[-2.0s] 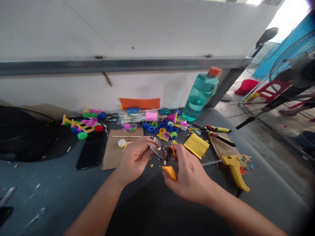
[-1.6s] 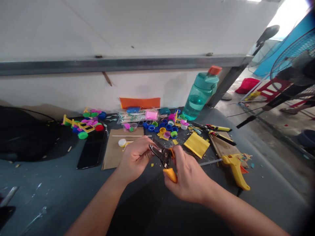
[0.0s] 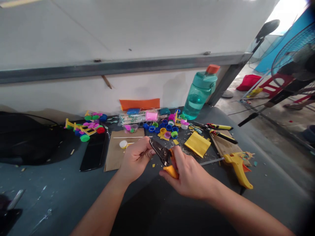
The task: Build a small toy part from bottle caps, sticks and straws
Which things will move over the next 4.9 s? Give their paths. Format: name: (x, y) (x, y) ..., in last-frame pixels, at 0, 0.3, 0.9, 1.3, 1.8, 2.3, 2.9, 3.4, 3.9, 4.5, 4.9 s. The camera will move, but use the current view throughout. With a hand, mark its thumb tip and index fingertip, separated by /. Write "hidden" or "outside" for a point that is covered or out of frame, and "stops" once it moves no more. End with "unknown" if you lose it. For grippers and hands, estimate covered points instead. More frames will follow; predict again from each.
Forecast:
orange-handled wire stripper: (166, 156) (169, 153) (165, 156) (165, 157) (166, 155) (169, 152) (166, 155) (166, 155) (174, 153) (168, 156) (167, 154)
long thin white stick: hidden (155, 147) (152, 145) (153, 145) (154, 146) (155, 146) hidden hidden (154, 147) (144, 126) (162, 132)
left hand: (158, 150)/(156, 155) (154, 148)/(157, 149) (157, 149)/(157, 151) (156, 148)/(156, 152) (159, 149)/(157, 152) (154, 147)/(157, 148) (155, 149)/(157, 152) (155, 149)/(157, 152) (155, 147)/(158, 150) (128, 132)/(125, 130) (141, 137)/(139, 135)
right hand: (163, 171)/(171, 162) (165, 169)/(172, 157) (164, 172)/(169, 158) (164, 173)/(171, 163) (165, 170)/(171, 160) (165, 169)/(174, 158) (165, 171)/(170, 155) (166, 170)/(171, 160) (165, 167)/(171, 158) (170, 176)/(168, 169) (168, 171)/(165, 167)

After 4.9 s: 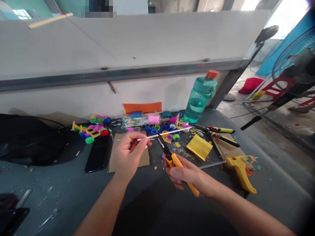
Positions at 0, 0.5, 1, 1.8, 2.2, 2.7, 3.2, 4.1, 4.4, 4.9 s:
orange-handled wire stripper: (169, 156) (155, 183) stops
long thin white stick: (164, 134) (127, 138) (154, 143) (165, 127) (157, 125) (156, 129) (155, 131) stops
yellow toy frame with bottle cap wheels: (129, 145) (129, 145) (131, 144) (132, 143) (142, 151) stops
left hand: (144, 138)/(142, 137) (115, 133)/(115, 134) (131, 152)/(133, 148) (127, 147)/(129, 145) (137, 149)/(137, 152) stops
right hand: (170, 172)/(167, 168) (157, 203)/(154, 173) (153, 136)/(150, 141) (154, 131)/(153, 134) (151, 135)/(151, 137) (151, 142)/(151, 141) (151, 143)/(150, 143) (151, 145)/(149, 145) stops

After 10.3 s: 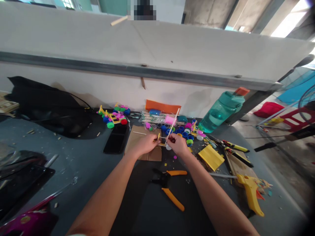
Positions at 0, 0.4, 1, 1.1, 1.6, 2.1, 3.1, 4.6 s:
long thin white stick: (172, 127) (171, 128) (173, 130) (172, 130) (172, 132) (174, 132) (166, 136) (168, 136)
yellow toy frame with bottle cap wheels: (161, 144) (161, 145) (160, 146) (160, 146) (165, 151) (164, 152) (153, 151) (154, 151)
left hand: (160, 142)/(157, 144) (160, 141)/(157, 145) (157, 142)/(156, 138) (158, 143)/(156, 140) (162, 149)/(162, 149) (163, 149)/(161, 151) (155, 157)/(158, 155) (155, 158)/(158, 156)
right hand: (168, 141)/(167, 141) (167, 142)/(166, 143) (166, 142)/(166, 143) (166, 142)/(166, 143) (168, 145)/(167, 146) (166, 144)/(166, 146) (160, 148)/(161, 150) (161, 149)/(162, 151)

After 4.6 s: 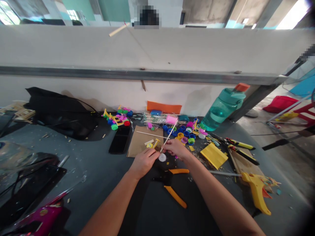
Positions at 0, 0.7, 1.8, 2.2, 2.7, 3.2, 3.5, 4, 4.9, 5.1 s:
orange-handled wire stripper: (167, 178) (167, 178) (167, 178) (167, 178) (167, 178) (168, 180) (182, 160) (177, 155) stops
long thin white stick: (169, 136) (173, 132) (177, 128) (177, 131) (172, 128) (172, 127) (173, 125) (185, 133) (189, 140) (190, 141)
yellow toy frame with bottle cap wheels: (156, 150) (152, 146) (144, 133) stops
left hand: (157, 157)/(160, 155) (152, 153)/(155, 151) (167, 140)/(168, 136) (163, 141)/(166, 139) (160, 139)/(160, 140) (160, 140)/(160, 142) (162, 139)/(161, 141) (170, 145)/(170, 146) (175, 150)/(172, 151) (175, 149)/(172, 151)
right hand: (162, 148)/(163, 150) (165, 141)/(165, 144) (166, 138)/(166, 140) (165, 140)/(166, 144) (169, 143)/(167, 143) (176, 197)/(177, 175) (189, 178)/(185, 170) (181, 169)/(180, 167) stops

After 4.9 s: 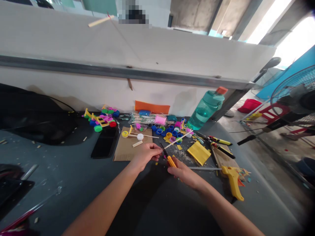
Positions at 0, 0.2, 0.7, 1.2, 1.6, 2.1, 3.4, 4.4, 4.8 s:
long thin white stick: (177, 140) (178, 141) (179, 141) (179, 141) (177, 141) (177, 141) (177, 143) (177, 142) (185, 144)
left hand: (164, 150)/(161, 151) (164, 150)/(161, 152) (164, 144)/(162, 153) (164, 146)/(162, 155) (163, 148)/(160, 157) (163, 150)/(158, 159) (162, 149)/(160, 157) stops

